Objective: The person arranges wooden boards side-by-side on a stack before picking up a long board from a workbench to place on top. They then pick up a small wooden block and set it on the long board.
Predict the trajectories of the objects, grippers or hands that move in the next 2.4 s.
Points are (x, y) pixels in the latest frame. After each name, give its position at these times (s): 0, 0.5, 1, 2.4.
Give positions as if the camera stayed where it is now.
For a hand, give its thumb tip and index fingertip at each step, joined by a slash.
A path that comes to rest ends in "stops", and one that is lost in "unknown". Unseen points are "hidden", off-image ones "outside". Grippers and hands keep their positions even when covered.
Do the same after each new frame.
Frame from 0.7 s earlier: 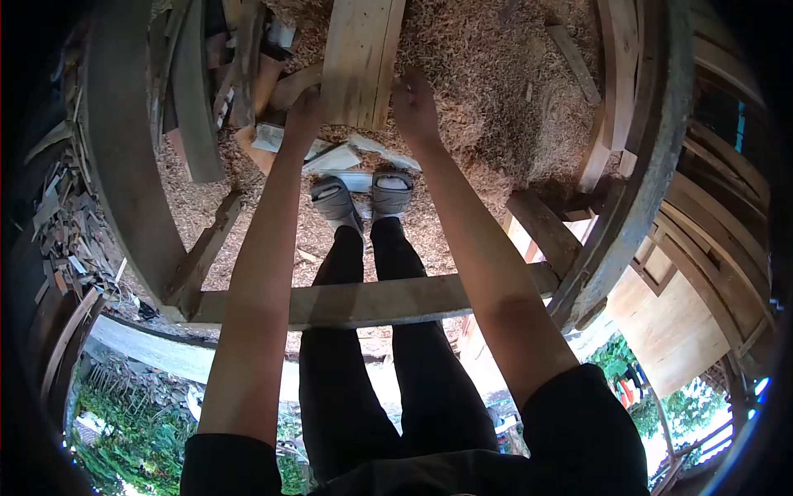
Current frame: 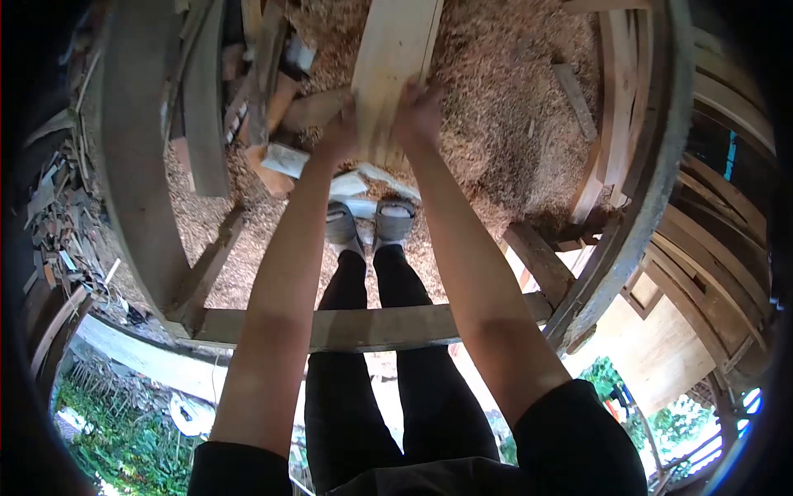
long pale wooden board: (396, 56) (549, 144) (390, 377) (410, 348)
square brown wooden piece: hidden outside outside (445, 198)
left hand: (353, 98)/(351, 103) (407, 403)/(361, 379) (348, 427)/(346, 403) (422, 268)/(398, 221)
right hand: (408, 84)/(429, 84) (491, 327)/(465, 286) (402, 417)/(407, 396) (474, 229)/(502, 187)

